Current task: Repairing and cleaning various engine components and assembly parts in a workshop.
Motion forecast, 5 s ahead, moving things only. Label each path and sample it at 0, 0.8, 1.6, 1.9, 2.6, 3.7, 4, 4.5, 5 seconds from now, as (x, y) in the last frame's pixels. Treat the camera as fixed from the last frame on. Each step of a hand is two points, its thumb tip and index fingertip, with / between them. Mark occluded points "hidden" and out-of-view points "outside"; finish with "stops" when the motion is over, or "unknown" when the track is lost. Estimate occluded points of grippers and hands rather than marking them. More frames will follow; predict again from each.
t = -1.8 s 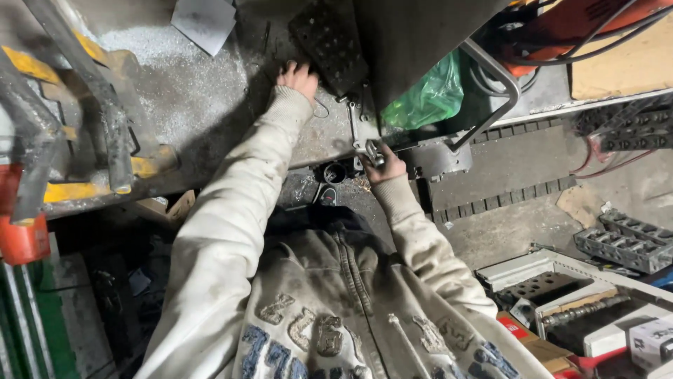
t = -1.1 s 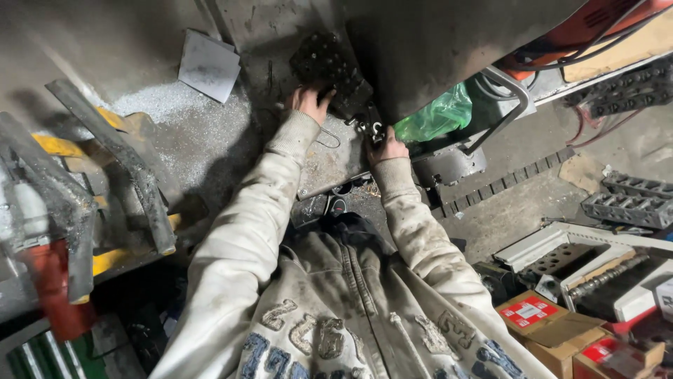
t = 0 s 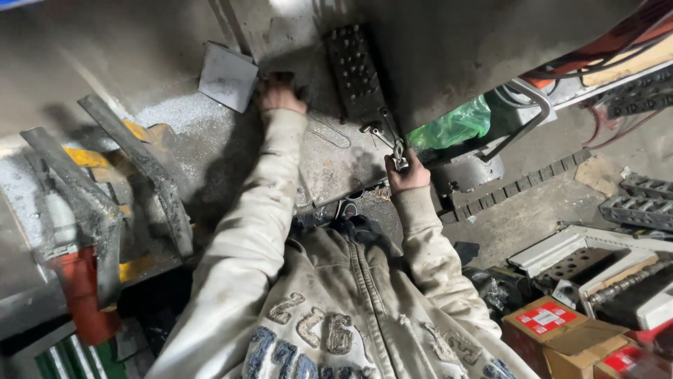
bunch of steel wrenches: (400, 156) (391, 148) (413, 190) (418, 185) (388, 206) (320, 91) (320, 127) (335, 207) (304, 212)
white paper sheets: (228, 77) (228, 77) (228, 77) (228, 77) (204, 87) (280, 121) (277, 150) (291, 223) (264, 248)
red die grinder: (76, 274) (76, 274) (76, 274) (76, 274) (76, 274) (76, 274) (76, 274) (77, 256) outside
thin metal bit: hidden (316, 75) (337, 41) hidden hidden hidden hidden hidden hidden
left hand: (311, 97)/(285, 80) (305, 94)/(287, 85) (337, 44)/(337, 34) (340, 32)/(338, 33) (236, 49)/(212, 21) (310, 188)/(282, 160) (174, 250)/(166, 234) (122, 260)/(46, 263) outside
right hand: (386, 157)/(399, 150) (381, 160)/(405, 146) (401, 185)/(410, 179) (405, 185)/(407, 191) (376, 207)/(380, 211) (300, 93)/(313, 92) (301, 133)/(309, 122) (315, 210)/(323, 199) (286, 227)/(297, 212)

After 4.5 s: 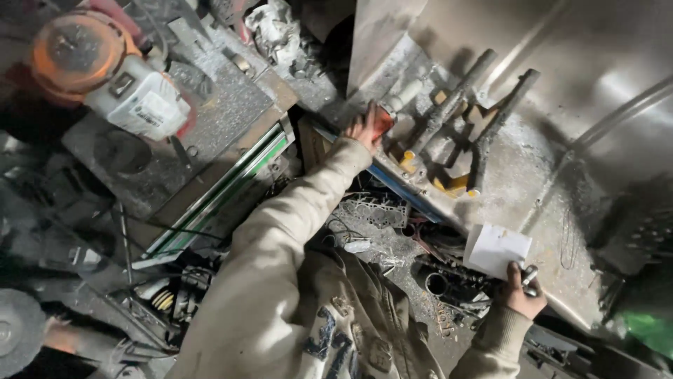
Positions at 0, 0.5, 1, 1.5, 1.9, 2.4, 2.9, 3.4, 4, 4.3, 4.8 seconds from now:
bunch of steel wrenches: (528, 279) (506, 255) (452, 269) (507, 311) (463, 341) (463, 322) (465, 349) (477, 358) (476, 317) (506, 314) outside
white paper sheets: (497, 251) (464, 238) (412, 262) (475, 282) (446, 306) (451, 290) (447, 314) (462, 323) (456, 278) (479, 262) (532, 348)
red die grinder: (384, 116) (275, 224) (216, 291) (313, 62) (321, 64) (333, 68) (333, 68) (333, 68) (333, 68) (333, 68) hidden
gray and yellow metal stand: (442, 114) (442, 114) (442, 114) (442, 114) (442, 114) (442, 114) (448, 97) (455, 84) (402, 36) (385, 69) hidden
gray and yellow metal stand: (494, 128) (494, 128) (494, 128) (494, 128) (494, 128) (494, 128) (494, 128) (469, 95) (423, 52) (414, 87) hidden
left hand: (376, 143)/(366, 100) (296, 246)/(255, 224) (239, 295)/(209, 279) (328, 72)/(289, 38) (335, 22)/outside (325, 57)/(326, 57) (486, 142)/(439, 98) (452, 110)/(435, 111) (392, 45)/(392, 56) (455, 169)/(440, 144) (526, 347)/(516, 342)
right hand: (514, 264)/(520, 266) (484, 248)/(491, 249) (435, 268)/(440, 266) (488, 297)/(490, 298) (455, 324)/(455, 328) (458, 308)/(458, 314) (457, 337)/(455, 339) (470, 346)/(470, 344) (466, 299)/(462, 305) (501, 289)/(495, 299) outside

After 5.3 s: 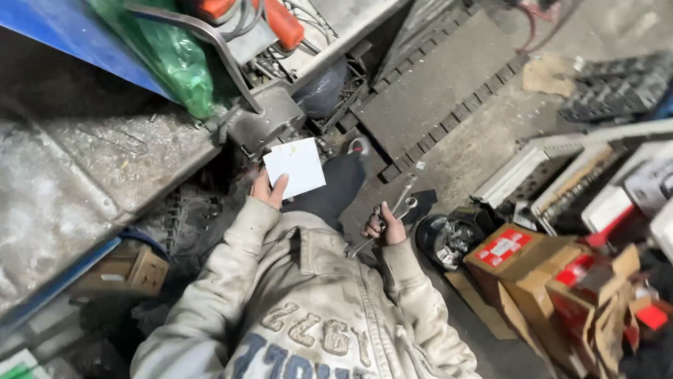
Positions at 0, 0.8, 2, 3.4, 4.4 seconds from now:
bunch of steel wrenches: (384, 219) outside outside outside outside
white paper sheets: (296, 167) outside outside outside outside
left hand: (289, 176)/(286, 169) outside outside outside outside
right hand: (383, 205)/(374, 217) outside outside outside outside

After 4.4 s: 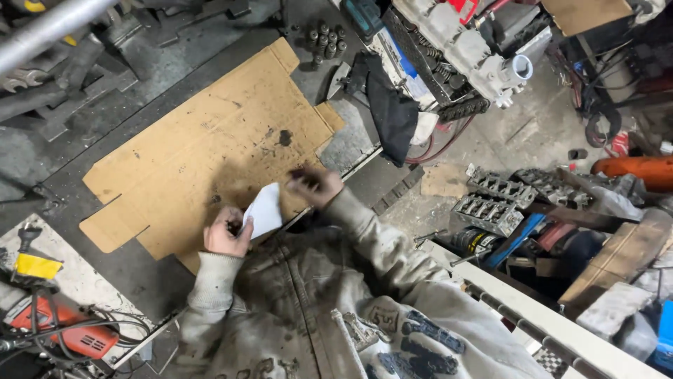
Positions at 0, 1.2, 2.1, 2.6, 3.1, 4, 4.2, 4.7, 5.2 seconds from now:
bunch of steel wrenches: (233, 225) (249, 193) (97, 143) outside (11, 82) (25, 110) (21, 108) (61, 138) (33, 141)
white paper sheets: (263, 211) (280, 192) (259, 195) stops
black and white rag: (387, 111) (243, 185) (245, 193) stops
pair of combination wrenches: hidden (370, 85) (371, 82) (198, 151) (136, 134) outside outside (113, 115) (85, 131)
left hand: (252, 220)/(239, 216) (279, 190)/(265, 181) (101, 127)/(84, 119) outside (36, 102)/(13, 96) (42, 112)/(34, 109) (39, 106)/(35, 104) (79, 116)/(73, 115) (55, 126)/(51, 124)
right hand: (296, 183)/(295, 168) (400, 108)/(405, 103) (380, 87)/(396, 72) (198, 136)/(202, 128) (122, 140)/(121, 127) outside outside (56, 65)/(71, 69) (51, 116)/(48, 108)

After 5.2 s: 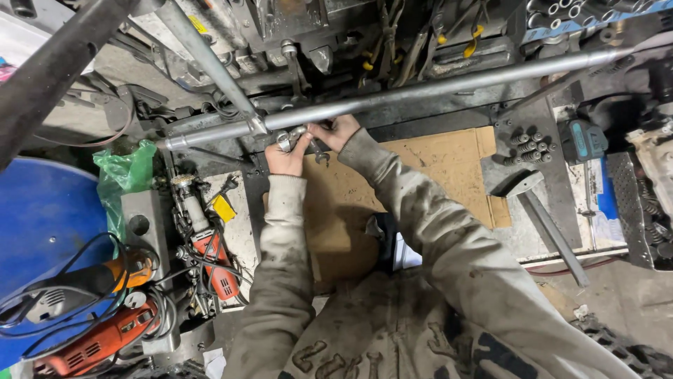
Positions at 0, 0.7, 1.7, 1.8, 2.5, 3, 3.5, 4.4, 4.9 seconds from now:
bunch of steel wrenches: (289, 139) (288, 157) (284, 93) (282, 93) (283, 91) (284, 107) (313, 129) hidden hidden
black and white rag: (381, 234) (381, 234) (381, 234) (381, 234) (381, 234) (381, 234) (381, 234) (381, 234) (412, 231)
pair of combination wrenches: (316, 142) (307, 95) (324, 82) (324, 79) (320, 83) (300, 65) (308, 72) (308, 72) hidden
left hand: (308, 136)/(305, 132) (282, 126)/(287, 133) (288, 71)/(294, 80) (288, 71)/(295, 77) (288, 74)/(297, 81) (277, 105)/(273, 99) (299, 107)/(301, 101) (334, 192)/(336, 187) (417, 256)/(401, 234)
right hand: (309, 128)/(308, 120) (309, 97)/(307, 92) (330, 86)/(330, 106) (331, 85)/(332, 105) (321, 91)/(320, 104) (305, 79)/(301, 91) (326, 146)/(326, 142) (347, 128)/(352, 115) (415, 228)/(413, 219)

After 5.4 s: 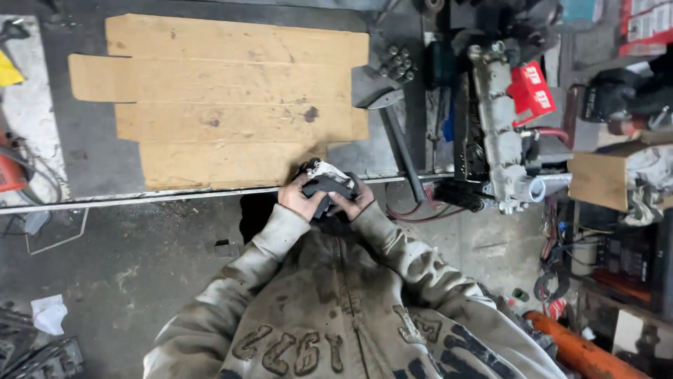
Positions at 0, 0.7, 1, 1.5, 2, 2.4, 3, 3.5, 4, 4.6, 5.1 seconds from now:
white paper sheets: (236, 137) (236, 137) (236, 137) (236, 137) (337, 176) (328, 205) (271, 261) (269, 253) (227, 345) (230, 349) (233, 344)
black and white rag: (326, 185) (403, 129) (403, 129) hidden hidden hidden hidden hidden hidden hidden hidden
dark sandpaper scrap: hidden hidden (237, 283) (237, 283) (237, 283) (237, 283) (237, 283) (240, 305) hidden hidden hidden
left hand: (325, 188)/(317, 175) (271, 236)/(262, 232) (270, 256)/(265, 255) (363, 280)/(361, 279) (376, 249)/(377, 247) (334, 255)/(334, 253) (248, 282)/(243, 286) (245, 310)/(245, 315) (241, 344)/(241, 345) (289, 284)/(290, 282) (293, 275)/(291, 274)
right hand: (335, 191)/(336, 176) (331, 205)/(336, 183) (337, 228)/(336, 215) (370, 215)/(365, 208) (338, 183)/(336, 162) (324, 209)/(319, 201) (269, 256)/(264, 256) (266, 247)/(260, 250) (217, 326)/(216, 337) (235, 341)/(222, 344) (315, 226)/(304, 213)

